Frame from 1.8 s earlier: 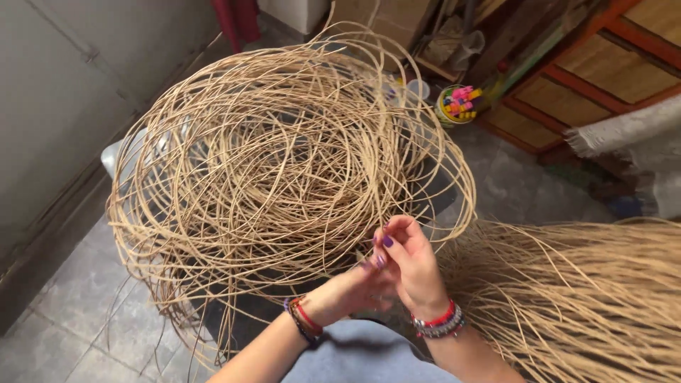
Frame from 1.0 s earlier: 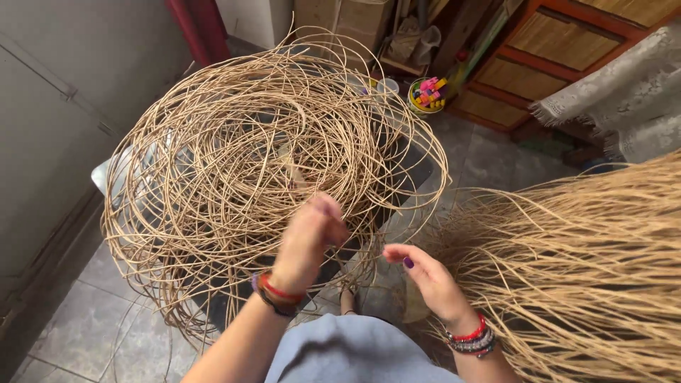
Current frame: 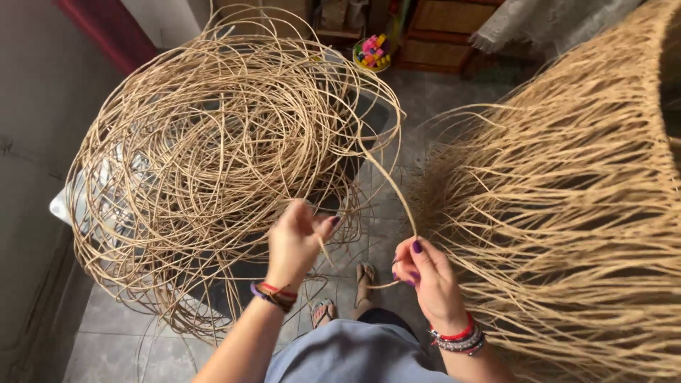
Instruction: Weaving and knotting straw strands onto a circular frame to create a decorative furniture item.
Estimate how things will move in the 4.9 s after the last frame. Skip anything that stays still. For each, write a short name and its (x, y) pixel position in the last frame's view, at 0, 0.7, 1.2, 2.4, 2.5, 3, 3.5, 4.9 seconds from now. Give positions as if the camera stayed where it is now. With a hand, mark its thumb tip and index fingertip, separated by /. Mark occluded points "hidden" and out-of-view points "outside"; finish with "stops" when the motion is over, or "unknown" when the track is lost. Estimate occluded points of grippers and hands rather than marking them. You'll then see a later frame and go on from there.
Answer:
long tan straw strand: (411, 221) (465, 243) (502, 237) (584, 351) (594, 371) outside outside outside
left hand: (333, 221)/(315, 225) (427, 305)/(432, 311) (504, 266)/(508, 288) outside outside outside (611, 323)/(617, 362) outside
right hand: (416, 245)/(397, 260) (449, 275)/(439, 248) (464, 314)/(459, 331) outside outside outside outside outside

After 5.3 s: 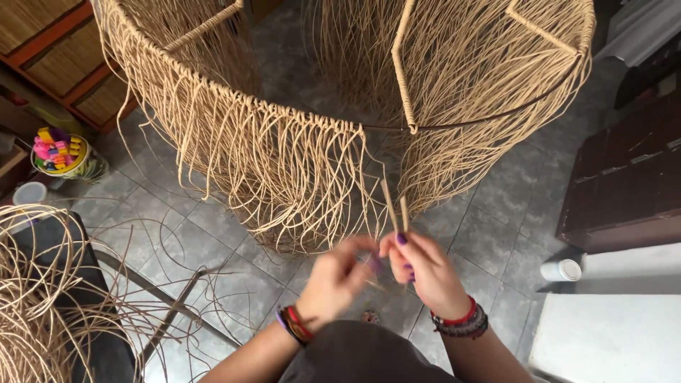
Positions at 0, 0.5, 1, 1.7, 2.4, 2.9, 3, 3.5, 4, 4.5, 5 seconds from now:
long tan straw strand: (398, 226) (377, 235) (401, 271) (396, 276) (381, 252) (360, 243) (355, 239) (387, 181) (377, 177) (354, 119) (397, 161)
left hand: (371, 262)/(379, 249) (383, 243)/(400, 245) (369, 281)/(346, 287) (393, 286)/(392, 250) (319, 262)/(332, 259) (303, 255)/(319, 253) (302, 249)/(296, 255) (346, 191)/(354, 183) (326, 185)/(340, 188) (386, 191)/(370, 146) (409, 212)/(407, 217)
right hand: (398, 238)/(381, 256) (383, 255)/(391, 282) (421, 277)/(414, 285) (401, 274)/(404, 280) (424, 261)/(415, 265) (397, 243)/(395, 253) (406, 239)/(404, 254) (427, 182)/(421, 191) (428, 177)/(421, 177) (381, 120)/(380, 123) (407, 172)/(387, 168)

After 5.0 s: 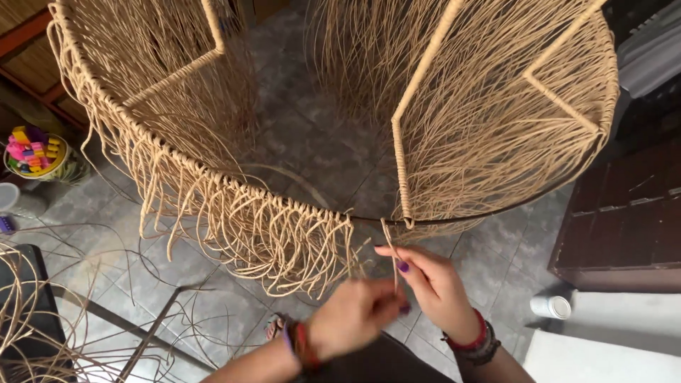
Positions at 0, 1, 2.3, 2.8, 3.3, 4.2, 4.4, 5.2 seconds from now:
long tan straw strand: (390, 245) (388, 236) (361, 226) (373, 228) (370, 241) (317, 158) (305, 147) (353, 243)
left hand: (401, 308)/(397, 314) (384, 284)/(372, 258) (240, 221)/(184, 232) (245, 249)/(248, 234) (213, 253)/(216, 238) (333, 168)/(323, 213) (323, 158)/(317, 203) (320, 205)/(343, 230)
right hand: (401, 261)/(380, 251) (394, 249)/(387, 254) (385, 247)/(376, 249) (390, 242)/(382, 240) (386, 250)/(368, 245) (371, 258)/(374, 255) (365, 260)/(366, 253) (373, 267)/(358, 266)

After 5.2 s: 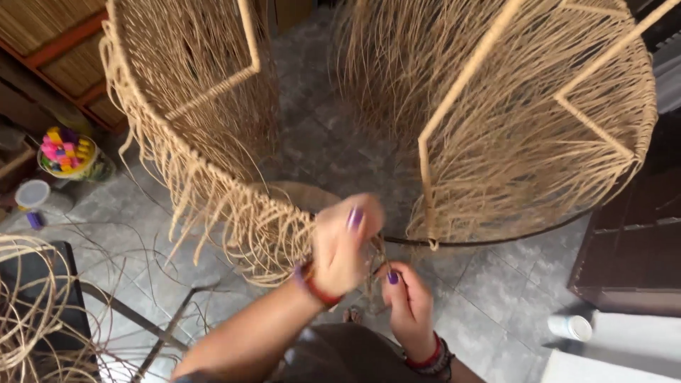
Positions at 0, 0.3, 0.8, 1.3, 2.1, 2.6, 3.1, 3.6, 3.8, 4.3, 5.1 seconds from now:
long tan straw strand: (380, 252) (369, 265) (353, 275) (338, 252) (361, 266) hidden hidden hidden hidden hidden hidden
left hand: (353, 214)/(372, 239) (330, 300)/(337, 330) (339, 314)/(338, 337) (359, 291)/(362, 286) (325, 324)/(340, 279) outside/(190, 375) outside outside outside outside outside
right hand: (395, 276)/(380, 274) (387, 302)/(380, 296) (377, 247)/(390, 247) (363, 235)/(370, 238) (381, 240)/(387, 196) outside/(224, 378) outside outside outside outside outside

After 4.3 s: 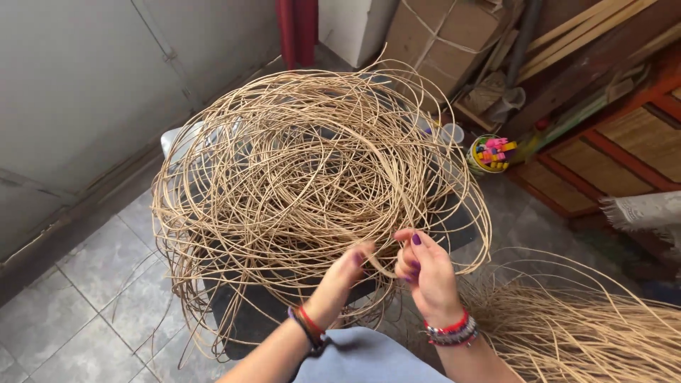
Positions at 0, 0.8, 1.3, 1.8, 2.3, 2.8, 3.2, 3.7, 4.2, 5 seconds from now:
long tan straw strand: (385, 268) (409, 258) (407, 298) outside outside outside outside outside outside outside
left hand: (359, 258)/(375, 250) (424, 319)/(436, 311) (421, 330)/(424, 351) (441, 362)/outside outside outside outside outside outside outside
right hand: (411, 238)/(395, 240) (427, 297)/(412, 295) outside outside outside outside outside outside outside outside

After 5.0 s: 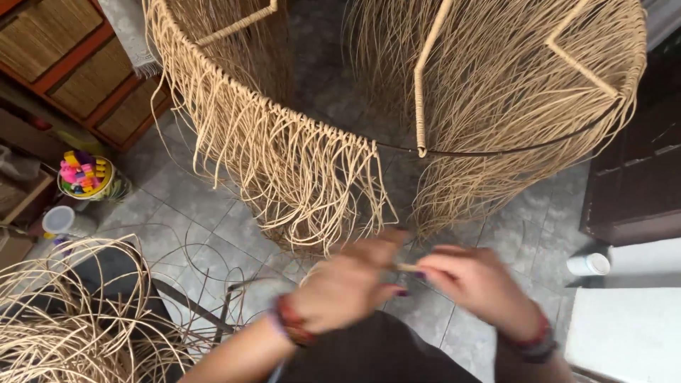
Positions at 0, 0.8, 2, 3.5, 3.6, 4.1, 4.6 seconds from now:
long tan straw strand: (406, 268) (386, 244) (372, 233) (418, 180) (389, 151) (415, 183) (405, 175)
left hand: (395, 286)/(399, 254) (322, 256)/(326, 259) (316, 228)/(323, 225) (427, 236)/(427, 236) (417, 183)/(418, 186) (369, 178)/(389, 175) (247, 164)/(258, 153)
right hand: (431, 272)/(424, 270) (450, 250)/(446, 258) (431, 247)/(431, 254) (431, 209)/(407, 198) (425, 208)/(430, 214) (427, 198)/(415, 202) (423, 194)/(412, 207)

